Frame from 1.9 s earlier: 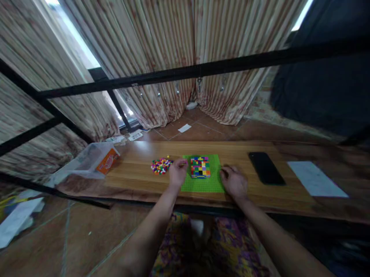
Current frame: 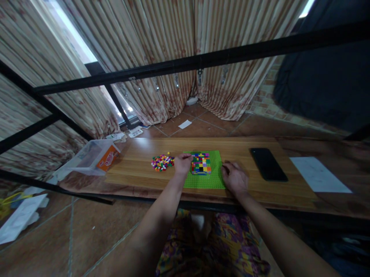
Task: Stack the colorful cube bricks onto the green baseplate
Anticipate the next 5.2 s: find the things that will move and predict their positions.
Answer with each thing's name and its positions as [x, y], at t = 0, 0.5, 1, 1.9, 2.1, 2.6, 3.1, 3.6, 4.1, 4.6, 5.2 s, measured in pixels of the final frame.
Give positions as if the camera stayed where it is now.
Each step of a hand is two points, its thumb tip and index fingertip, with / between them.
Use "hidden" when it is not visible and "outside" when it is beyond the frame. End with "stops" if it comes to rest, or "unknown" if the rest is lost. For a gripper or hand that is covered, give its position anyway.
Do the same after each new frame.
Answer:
left hand: [193, 156]/[192, 156] [179, 167]/[181, 165] [163, 164]/[163, 164] [198, 162]/[202, 161] [200, 161]/[203, 161] [200, 161]/[202, 162] [201, 165]/[203, 164] [199, 167]/[203, 162] [179, 201]/[182, 188] [182, 205]/[182, 189] [181, 199]/[180, 188]

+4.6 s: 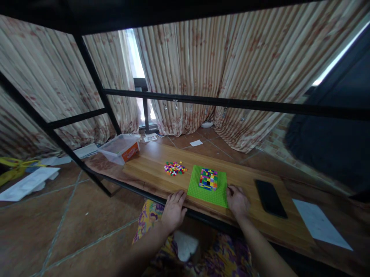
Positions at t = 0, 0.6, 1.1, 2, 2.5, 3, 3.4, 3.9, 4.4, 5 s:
small green cube brick: hidden hidden hidden hidden [164, 165] [168, 162] [190, 163] [200, 172] [199, 174] hidden
left hand: [185, 210]/[187, 195] [186, 204]/[187, 194] [190, 169]/[189, 164] [174, 160]/[176, 159] [162, 165]/[166, 163] [166, 162]/[168, 163] [187, 165]/[191, 165] [197, 175]/[201, 176] [195, 175]/[199, 176] [178, 166]/[181, 168]

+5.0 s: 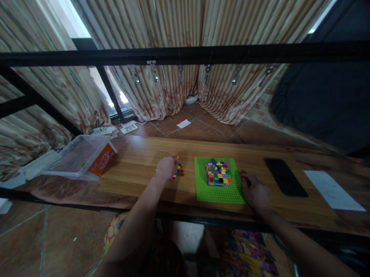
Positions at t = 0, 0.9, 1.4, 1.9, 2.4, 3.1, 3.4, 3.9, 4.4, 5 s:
left hand: [175, 165]/[178, 165] [178, 156]/[180, 157] [214, 171]/[216, 172] [217, 168]/[219, 171] [219, 173]/[219, 174] [204, 183]/[206, 175] [176, 171]/[178, 170] [177, 167]/[177, 167] [177, 167]/[177, 167] [205, 168]/[206, 168]

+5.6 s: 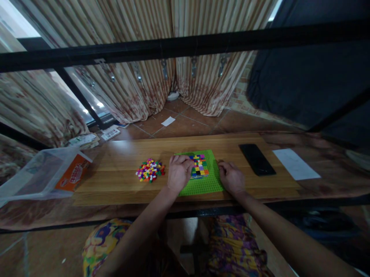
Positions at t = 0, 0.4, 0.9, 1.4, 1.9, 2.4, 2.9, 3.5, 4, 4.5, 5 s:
small pink cube brick: hidden hidden hidden hidden hidden hidden hidden [180, 163] [189, 164] [192, 164] [192, 162]
left hand: [193, 164]/[194, 166] [193, 165]/[195, 166] [194, 169]/[196, 166] [155, 161]/[160, 159] [153, 168]/[157, 167] [160, 165]/[161, 165] [159, 164]/[161, 164] [180, 165]/[181, 164] [187, 166]/[190, 163] [191, 164]/[191, 163] [191, 163]/[185, 160]

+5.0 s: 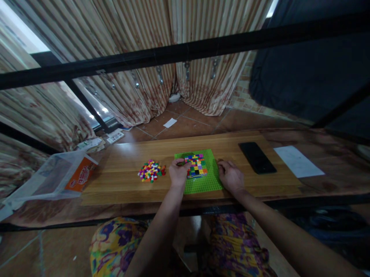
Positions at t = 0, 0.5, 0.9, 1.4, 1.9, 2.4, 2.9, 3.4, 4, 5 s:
left hand: [190, 163]/[185, 160] [192, 162]/[186, 161] [172, 165]/[170, 164] [149, 184]/[151, 181] [153, 182]/[153, 180] [150, 181]/[154, 176] [149, 178]/[152, 178] [154, 178]/[156, 176] [160, 177]/[163, 174] [159, 175]/[162, 172]

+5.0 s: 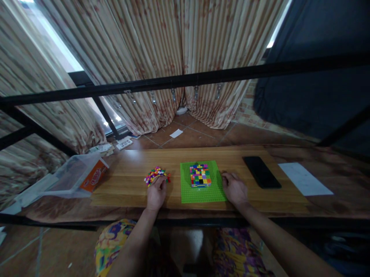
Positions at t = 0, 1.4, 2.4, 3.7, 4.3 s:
left hand: [165, 181]/[168, 179] [190, 175]/[191, 172] [190, 171]/[190, 169] [177, 180]/[179, 177] [160, 189]/[162, 184]
right hand: [225, 178]/[221, 178] [225, 178]/[221, 177] [225, 178]/[221, 178] [224, 177]/[223, 177] [218, 182]/[219, 176]

